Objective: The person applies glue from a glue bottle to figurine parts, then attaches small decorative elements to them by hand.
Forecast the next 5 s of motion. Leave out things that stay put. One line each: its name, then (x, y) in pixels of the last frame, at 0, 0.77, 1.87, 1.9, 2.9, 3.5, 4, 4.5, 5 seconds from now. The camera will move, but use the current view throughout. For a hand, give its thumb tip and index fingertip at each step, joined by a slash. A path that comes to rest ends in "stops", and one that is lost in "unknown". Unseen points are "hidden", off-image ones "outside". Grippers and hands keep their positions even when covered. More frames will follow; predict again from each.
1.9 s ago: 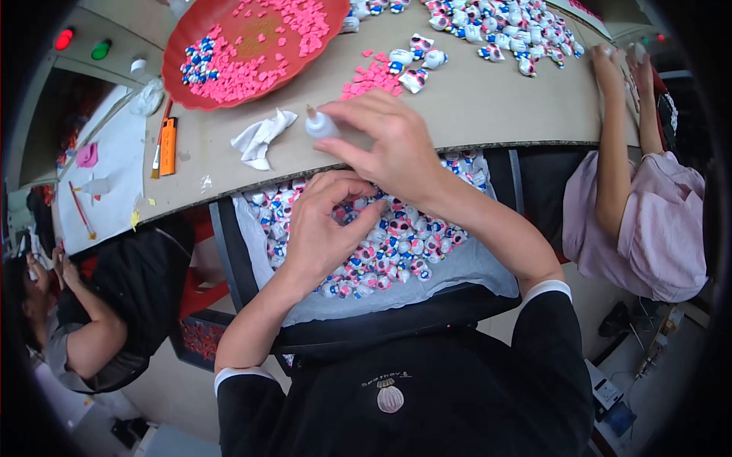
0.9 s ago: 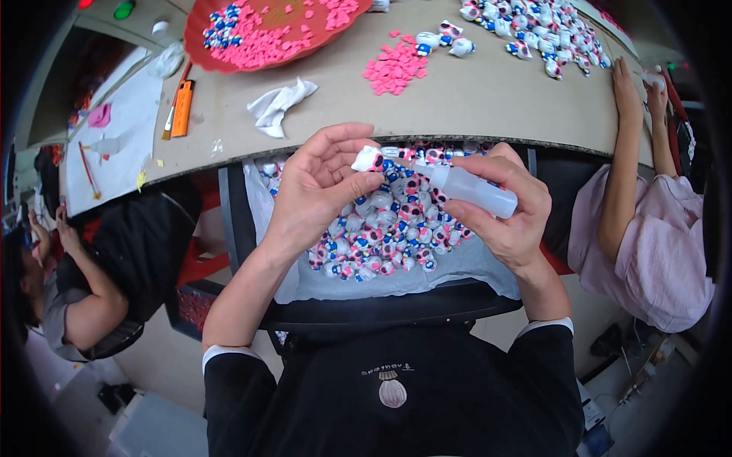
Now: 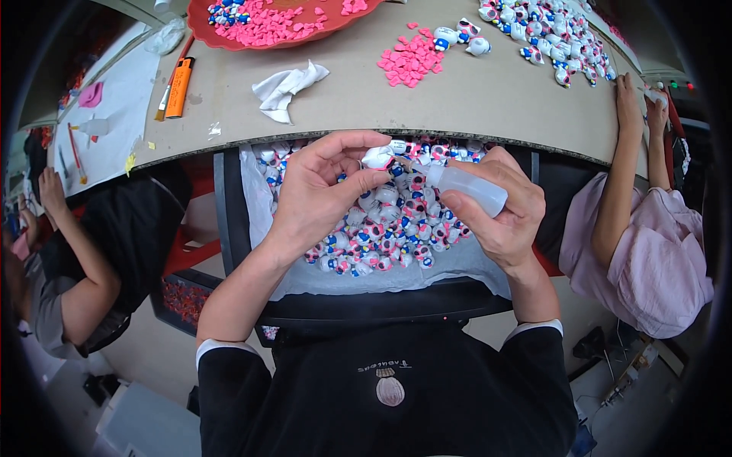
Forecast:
translucent glue bottle: (467, 187) (469, 183) (356, 87) (356, 87) (356, 87) (356, 87) (403, 75) (532, 120) (464, 194)
white cat figurine: (445, 38) (445, 38) (445, 38) (445, 38) (445, 38) (445, 38) (445, 38) (448, 33) (366, 159)
small pink bow: hidden hidden (406, 113) (405, 113) (392, 167) (387, 168) hidden hidden hidden
left hand: (386, 178)/(386, 137) (382, 176)/(382, 137) (379, 174)/(377, 139) (380, 172)/(377, 137) (386, 180)/(387, 144) (382, 180)/(384, 148) (388, 166)/(389, 152) (447, 39)/(449, 20) (364, 171)/(363, 141)
right hand: (440, 200)/(452, 167) (443, 195)/(457, 160) (424, 110)/(419, 96) (420, 111)/(415, 99) (408, 170)/(405, 150) (403, 170)/(403, 156) (395, 97)/(406, 62) (516, 122)/(528, 96) (432, 212)/(452, 172)

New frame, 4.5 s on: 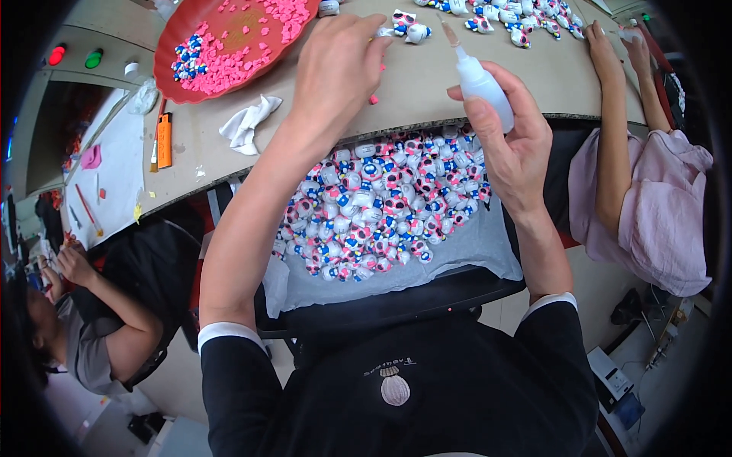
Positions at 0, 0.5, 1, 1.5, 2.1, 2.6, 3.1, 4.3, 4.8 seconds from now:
translucent glue bottle: (484, 94) (428, 186) (422, 186) (416, 186) (417, 185) (418, 184) (413, 187) (305, 105) (305, 105)
white cat figurine: (384, 32) (332, 172) (340, 172) (338, 171) (334, 171) (334, 170) (335, 171) (324, 171) (332, 172)
left hand: (383, 39)/(380, 19) (332, 184)/(329, 156) (343, 187)/(335, 159) (341, 186)/(332, 155) (339, 185)/(330, 156) (338, 184)/(329, 155) (341, 184)/(331, 158) (329, 184)/(325, 158) (336, 186)/(326, 158)
right hand: (463, 101)/(472, 70) (399, 210)/(408, 167) unknown

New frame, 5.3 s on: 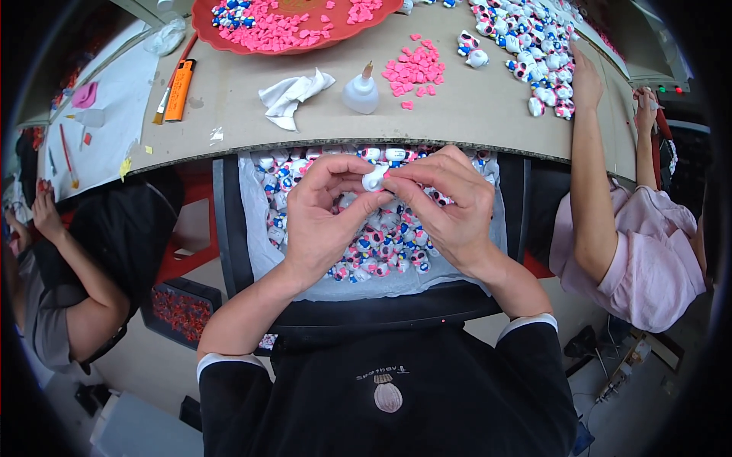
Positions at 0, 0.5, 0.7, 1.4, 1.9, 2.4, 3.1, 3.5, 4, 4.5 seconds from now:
translucent glue bottle: (360, 93) (360, 93) (360, 93) (360, 93) (360, 93) (360, 92) (370, 149) (362, 131) (363, 134) (384, 165)
orange lighter: (178, 90) (178, 90) (178, 90) (178, 90) (178, 90) (178, 90) (219, 117) (238, 161) (243, 113) (155, 115)
crumpled white tissue: (292, 96) (292, 96) (292, 96) (292, 96) (292, 96) (292, 96) (292, 96) (292, 96) (305, 94) (197, 70)
white cat figurine: (375, 178) (386, 184) (385, 187) (383, 174) (377, 179) (374, 197) hidden hidden hidden hidden
small pink bow: (387, 176) (396, 187) (396, 189) (392, 180) (385, 183) hidden hidden hidden hidden hidden
left hand: (384, 196)/(368, 165) (386, 198)/(385, 167) (388, 200)/(387, 174) (384, 188)/(385, 155) (380, 193)/(383, 162) (379, 210)/(373, 182) (223, 132)/(208, 114) (245, 168)/(249, 143) (299, 103)/(300, 94) (187, 94)/(191, 98)
right hand: (393, 188)/(397, 174) (403, 188)/(404, 177) (402, 186)/(405, 181) (407, 183)/(401, 171) (401, 190)/(397, 174) (361, 115)/(373, 79) (358, 175)/(360, 129) (354, 142)/(357, 111) (357, 151)/(362, 116) (377, 184)/(375, 144)

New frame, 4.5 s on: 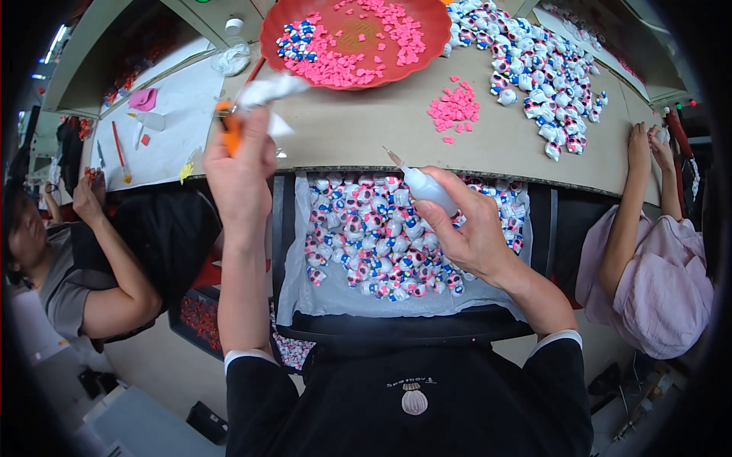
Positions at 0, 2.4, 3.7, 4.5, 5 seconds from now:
translucent glue bottle: (428, 190) (291, 310) (323, 279) (502, 222) (543, 222)
orange lighter: (230, 128) (264, 323) (254, 246) (291, 112) (291, 112)
crumpled white tissue: (272, 95) (332, 131) stops
left hand: (262, 114)/(263, 118) (237, 317)/(266, 325) (242, 257)/(250, 245) (417, 121)/(415, 111) (522, 178)/(535, 159)
right hand: (421, 206)/(421, 172) (294, 320)/(277, 302) (325, 294)/(312, 268) (490, 238)/(500, 203) (532, 233)/(543, 202)

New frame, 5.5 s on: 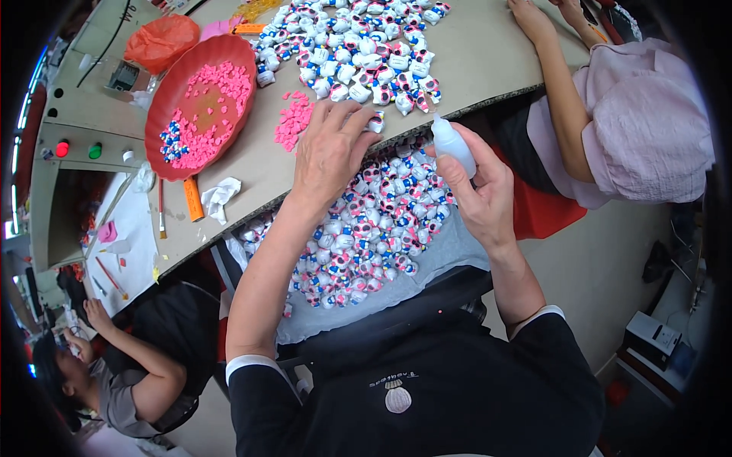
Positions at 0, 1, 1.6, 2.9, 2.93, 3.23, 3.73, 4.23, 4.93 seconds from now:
translucent glue bottle: (452, 146) (387, 171) (357, 218) (351, 226) (352, 225) (307, 173) (255, 167) stops
white cat figurine: (375, 122) (351, 192) (294, 223) (295, 221) (295, 221) (292, 224) (292, 222) (295, 220) (302, 224)
small pink bow: (298, 153) (298, 153) (298, 153) (298, 153) (298, 153) (298, 153) (298, 153) (294, 200) hidden
left hand: (373, 135)/(369, 112) (352, 218)/(348, 187) (306, 235)/(290, 211) (306, 232)/(291, 208) (306, 232)/(290, 209) (302, 234)/(291, 212) (300, 232)/(290, 209) (306, 230)/(293, 209) (317, 234)/(306, 213)
right hand: (440, 157)/(441, 128) (359, 183)/(373, 150) (358, 233)/(357, 193) (353, 237)/(351, 208) (354, 237)/(351, 208) (314, 184)/(311, 158) (309, 142)/(307, 134) (306, 198)/(300, 190) (317, 220)/(302, 216)

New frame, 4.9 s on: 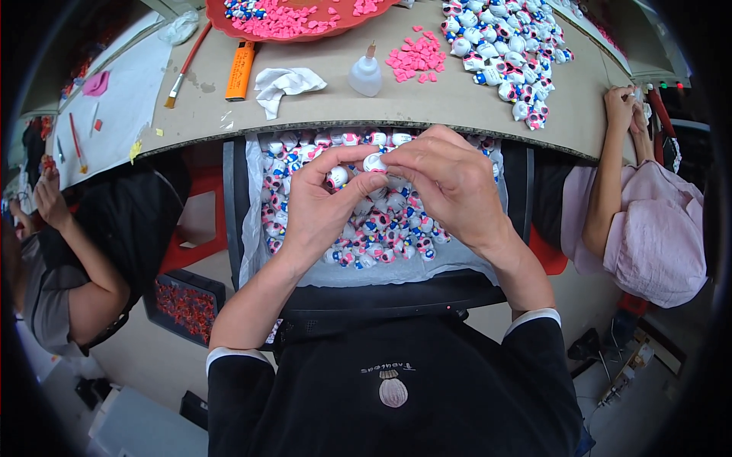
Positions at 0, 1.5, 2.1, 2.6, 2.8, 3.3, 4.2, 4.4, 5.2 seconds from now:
translucent glue bottle: (365, 74) (363, 73) (453, 179) (448, 188) (446, 189) (448, 187) (355, 82) stops
white cat figurine: (337, 177) (354, 173) (363, 159) (362, 159) (362, 159) (360, 157) (365, 161) stops
left hand: (384, 182)/(377, 154) (374, 186)/(374, 132) (372, 178)/(364, 139) (370, 177)/(362, 142) (371, 177)/(363, 142) (368, 174)/(358, 138) (371, 177)/(364, 147) stops
right hand: (399, 168)/(390, 156) (360, 94)/(371, 61) (429, 195)/(442, 149) (420, 203)/(428, 168) (420, 205)/(428, 170) (423, 201)/(431, 168) (440, 80)/(441, 72) (438, 81)/(438, 73) (425, 81)/(423, 70)

